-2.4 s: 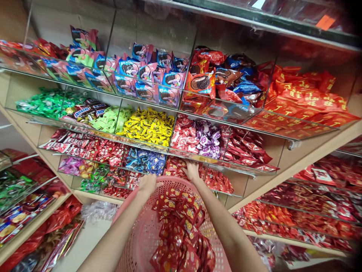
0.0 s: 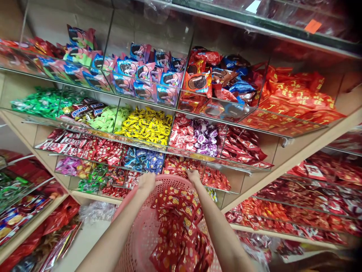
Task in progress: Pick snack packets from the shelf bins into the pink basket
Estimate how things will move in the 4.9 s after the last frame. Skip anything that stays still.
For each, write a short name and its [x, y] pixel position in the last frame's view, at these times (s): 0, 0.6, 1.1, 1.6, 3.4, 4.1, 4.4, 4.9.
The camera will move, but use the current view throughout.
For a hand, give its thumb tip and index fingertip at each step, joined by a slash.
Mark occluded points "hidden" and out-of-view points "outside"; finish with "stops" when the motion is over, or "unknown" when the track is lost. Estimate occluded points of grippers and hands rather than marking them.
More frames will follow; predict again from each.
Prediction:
left hand: [163, 181]/[153, 179] [163, 180]/[153, 179] [163, 180]/[153, 179] [163, 180]/[153, 179] [163, 180]/[153, 179] [163, 180]/[153, 179] [162, 180]/[153, 180] [157, 186]/[148, 185]
right hand: [186, 170]/[187, 175] [184, 170]/[186, 173] [195, 171]/[195, 173] [196, 210]/[197, 212] [196, 173]/[197, 172] [190, 183]/[193, 184] [194, 178]/[194, 184] [191, 183]/[190, 186]

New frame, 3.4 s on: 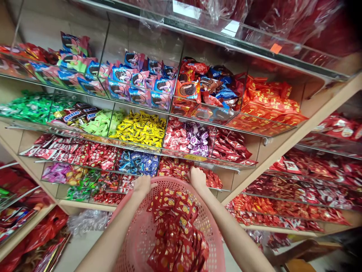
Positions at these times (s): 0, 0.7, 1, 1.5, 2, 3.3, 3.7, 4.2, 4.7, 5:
pink perforated plastic basket: [166, 236] [166, 235] [166, 235] [162, 237] [166, 237] [159, 231] [162, 228] stops
left hand: [158, 182]/[148, 182] [158, 182]/[148, 181] [158, 182]/[148, 182] [153, 188]/[143, 187] [150, 188]/[140, 191] [151, 181]/[139, 187] stops
right hand: [190, 173]/[191, 172] [185, 184]/[188, 185] [188, 178]/[188, 184] [185, 183]/[185, 187] [184, 181]/[184, 185] [184, 183]/[184, 187] [183, 174]/[182, 175] [177, 177]/[181, 177] [179, 176]/[184, 176] [170, 186]/[173, 182]

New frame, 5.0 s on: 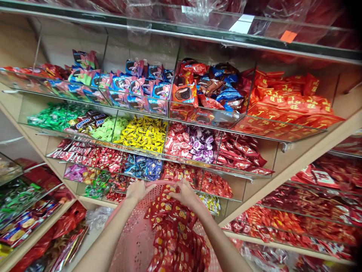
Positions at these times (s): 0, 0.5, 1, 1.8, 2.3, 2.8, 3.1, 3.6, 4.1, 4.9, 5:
small red snack packet: hidden hidden hidden [179, 185] [186, 185] [186, 186] [189, 187] [194, 206] [197, 215] hidden hidden
right hand: [171, 192]/[176, 188] [178, 180]/[177, 177] [169, 181]/[167, 172] [181, 190]/[181, 176] [191, 180]/[188, 177] [187, 185]/[188, 183] [188, 188]/[188, 183] [194, 215]/[191, 198] [200, 225]/[200, 217] [186, 175]/[189, 169] [185, 175]/[190, 168]

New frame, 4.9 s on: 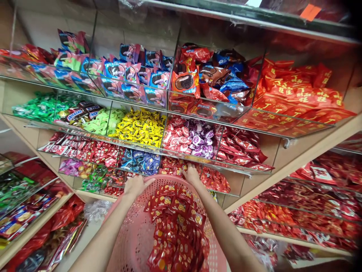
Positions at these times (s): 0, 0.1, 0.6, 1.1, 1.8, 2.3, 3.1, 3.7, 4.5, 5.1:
small red snack packet: hidden hidden hidden [195, 190] [197, 206] [195, 210] hidden hidden hidden hidden
right hand: [184, 170]/[187, 164] [183, 170]/[188, 163] [184, 169]/[189, 162] [198, 189]/[200, 189] [197, 207]/[197, 202] [198, 215]/[194, 205] unknown

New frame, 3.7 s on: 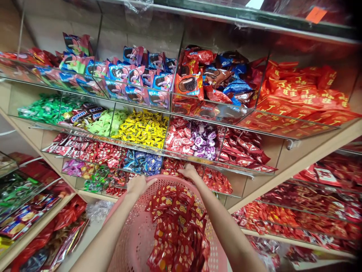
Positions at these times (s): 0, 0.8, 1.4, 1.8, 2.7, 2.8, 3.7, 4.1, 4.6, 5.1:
small red snack packet: hidden hidden hidden hidden [190, 192] [191, 208] hidden hidden hidden hidden
right hand: [180, 171]/[183, 171] [203, 217]/[200, 209] [195, 194]/[197, 190] [181, 167]/[185, 165] [188, 196]/[190, 192] [189, 209]/[192, 205] [195, 223]/[190, 216] [196, 221]/[194, 208] [189, 227]/[188, 219] [193, 225]/[192, 216]

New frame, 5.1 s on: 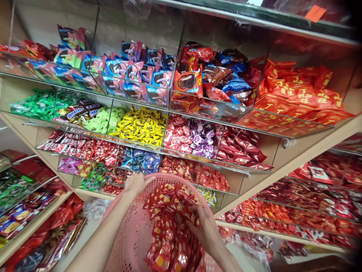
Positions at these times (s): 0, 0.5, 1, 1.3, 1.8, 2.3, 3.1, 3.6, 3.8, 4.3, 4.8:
right hand: [191, 222]/[190, 213] [196, 222]/[188, 215] [199, 222]/[189, 207] [190, 217]/[188, 199] [186, 226]/[185, 222] [191, 238]/[181, 226] [165, 201]/[161, 193] [173, 203]/[170, 197] [176, 213]/[178, 202] [184, 214]/[182, 208] [184, 215]/[178, 212]

